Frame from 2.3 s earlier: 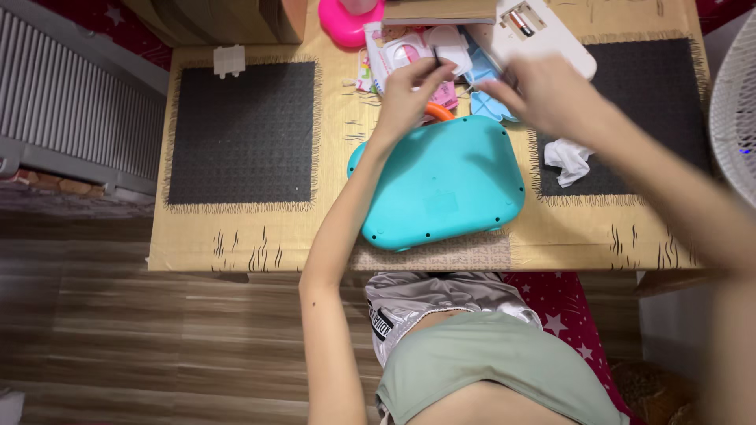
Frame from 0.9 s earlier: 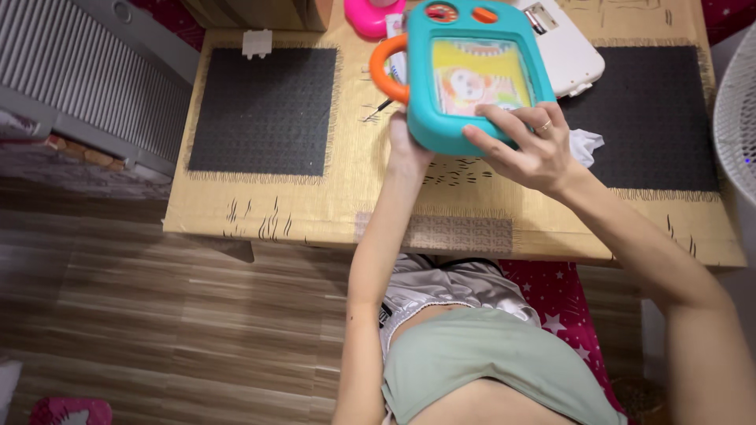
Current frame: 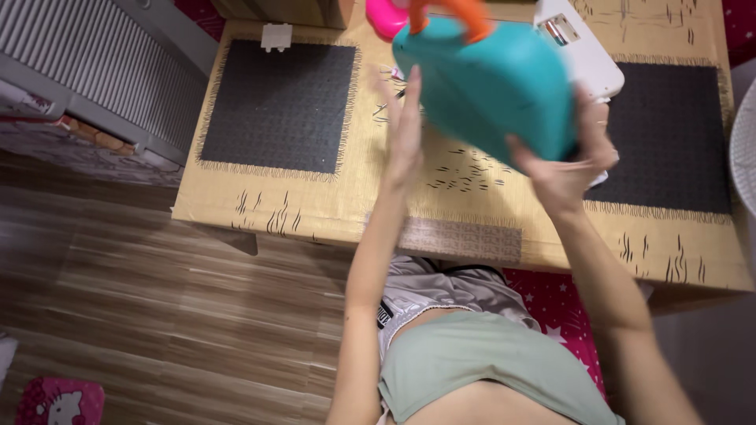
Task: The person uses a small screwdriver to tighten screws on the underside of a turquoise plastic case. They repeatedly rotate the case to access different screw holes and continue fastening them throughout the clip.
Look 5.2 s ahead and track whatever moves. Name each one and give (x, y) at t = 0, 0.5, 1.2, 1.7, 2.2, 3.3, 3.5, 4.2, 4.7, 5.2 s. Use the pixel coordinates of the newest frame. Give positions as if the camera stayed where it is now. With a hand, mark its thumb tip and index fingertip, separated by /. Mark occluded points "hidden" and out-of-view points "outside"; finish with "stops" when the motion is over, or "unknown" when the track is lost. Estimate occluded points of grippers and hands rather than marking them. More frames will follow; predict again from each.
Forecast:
turquoise plastic case with orange handle: (490, 89) (450, 175) (452, 188) stops
small black screwdriver: (398, 96) (398, 96) (403, 93) (445, 101) (505, 112) (507, 109) (512, 101) (503, 109) (508, 98) (503, 99)
crumpled white wipe: (599, 177) (599, 177) (591, 160) (595, 154) stops
left hand: (411, 80)/(378, 72) (390, 153)/(374, 159) (398, 99)/(389, 94) (504, 121)/(514, 112) (505, 112)/(510, 101) (501, 124)/(495, 113) (502, 123)/(498, 114) (499, 124)/(503, 118) (503, 122)/(500, 107) (503, 124)/(497, 111)
right hand: (511, 136)/(565, 80) (509, 173)/(519, 159) (570, 158)/(582, 146) (511, 108)/(511, 103) (515, 97)/(516, 86) (505, 112)/(513, 105) (509, 108)/(514, 89) (510, 110)/(507, 90) (509, 107)/(510, 95) (506, 105)/(516, 92)

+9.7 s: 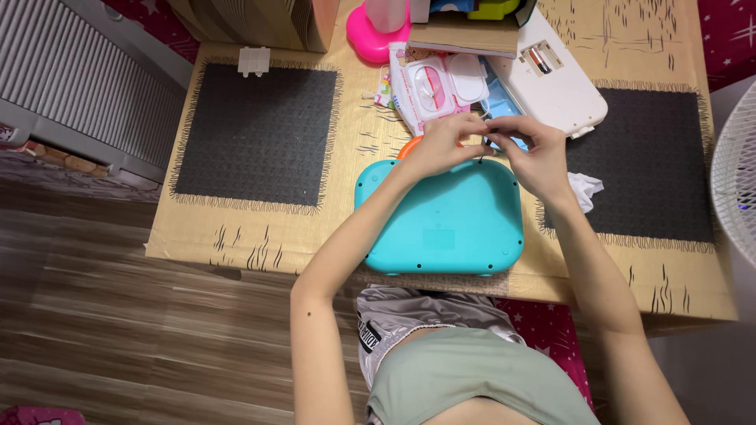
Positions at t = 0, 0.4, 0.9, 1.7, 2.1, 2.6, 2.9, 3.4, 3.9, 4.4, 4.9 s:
turquoise plastic case with orange handle: (438, 217) (446, 216) (471, 127) (483, 122) (493, 132) (470, 168) (462, 172) (463, 209) stops
small black screwdriver: (486, 141) (460, 96) (342, 114) (350, 121) (350, 131) (313, 212) (326, 198) (456, 82) (514, 97) (502, 198) (479, 195)
left hand: (491, 154)/(488, 142) (468, 104)/(474, 101) (336, 109)/(354, 97) (354, 128)/(368, 116) (351, 132)/(361, 120) (336, 215)/(323, 202) (339, 197)/(330, 191) (473, 86)/(474, 68) (523, 104)/(518, 100) (502, 208)/(517, 180) (480, 211)/(488, 171)
right hand: (494, 136)/(490, 122) (499, 204)/(515, 180) (480, 186)/(519, 135) (497, 181)/(560, 132) (512, 179)/(584, 134) (520, 192)/(545, 152) (516, 190)/(526, 158) (522, 221)/(524, 199) (518, 223)/(527, 201) (508, 211)/(520, 189) (484, 200)/(487, 187)

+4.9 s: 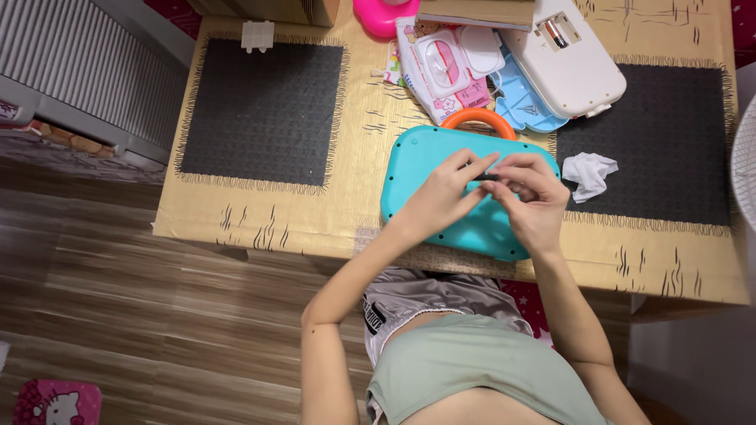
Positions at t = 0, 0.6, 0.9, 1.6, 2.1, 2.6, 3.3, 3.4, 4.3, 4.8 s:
turquoise plastic case with orange handle: (470, 192) (483, 213) stops
small black screwdriver: (490, 177) (478, 131) (448, 142) stops
left hand: (490, 194)/(501, 151) (443, 185)/(415, 137) (442, 187)/(419, 147) (442, 190)/(421, 150) (444, 154)/(447, 139) (452, 153)/(440, 146) (450, 177)/(446, 145) stops
right hand: (495, 182)/(498, 168) (482, 135)/(487, 112) (450, 138)/(449, 121) (458, 143)/(447, 127) (449, 143)/(440, 121) (452, 139)/(451, 126) (452, 137)/(449, 126) (449, 138)/(446, 126) (451, 138)/(453, 121) (450, 141)/(445, 118)

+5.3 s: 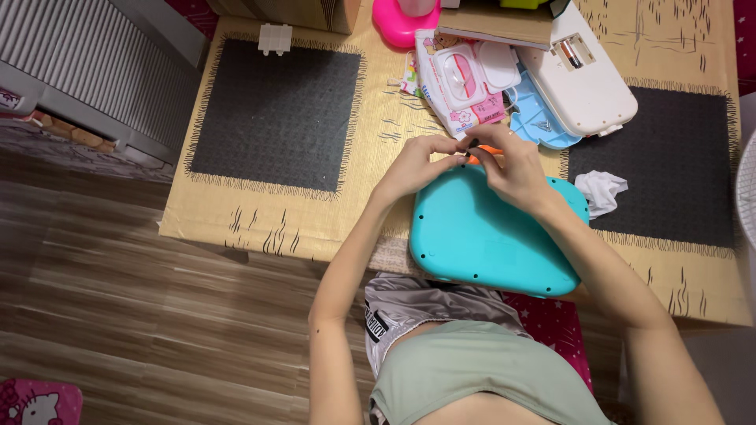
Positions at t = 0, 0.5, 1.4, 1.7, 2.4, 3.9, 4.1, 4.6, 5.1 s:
left hand: (460, 162)/(466, 153) (461, 161)/(464, 150) (465, 157)/(462, 147) (467, 157)/(466, 150) (470, 154)/(458, 151) (463, 149)/(467, 147) (469, 150)/(474, 119) (472, 145)/(475, 134) (471, 149)/(467, 135)
right hand: (475, 151)/(467, 134) (470, 152)/(468, 140) (475, 148)/(469, 134) (471, 148)/(477, 135) (471, 146)/(469, 138) (474, 139)/(473, 131) (476, 147)/(471, 137) (481, 136)/(492, 119) (472, 132)/(485, 137)

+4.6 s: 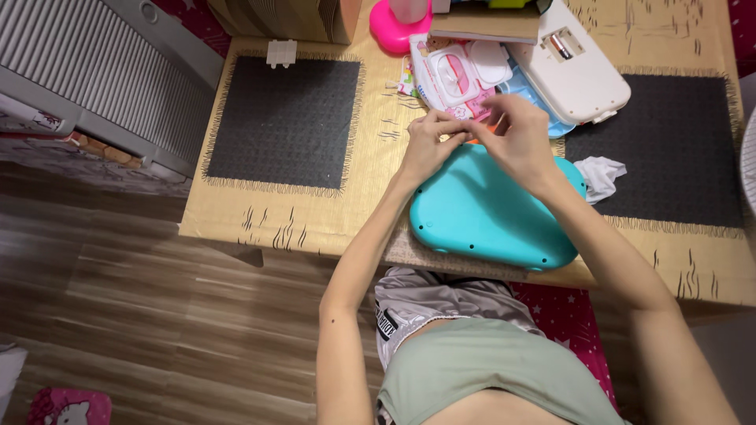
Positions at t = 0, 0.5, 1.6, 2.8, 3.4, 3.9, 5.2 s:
left hand: (466, 135)/(468, 124) (466, 139)/(461, 127) (465, 143)/(467, 132) (466, 137)/(457, 133) (462, 139)/(453, 130) (462, 133)/(479, 117) (458, 141)/(471, 139)
right hand: (472, 123)/(481, 106) (465, 121)/(478, 126) (488, 127)/(480, 124) (463, 127)/(468, 108) (469, 127)/(466, 116) (471, 135)/(473, 109) (462, 135)/(471, 131)

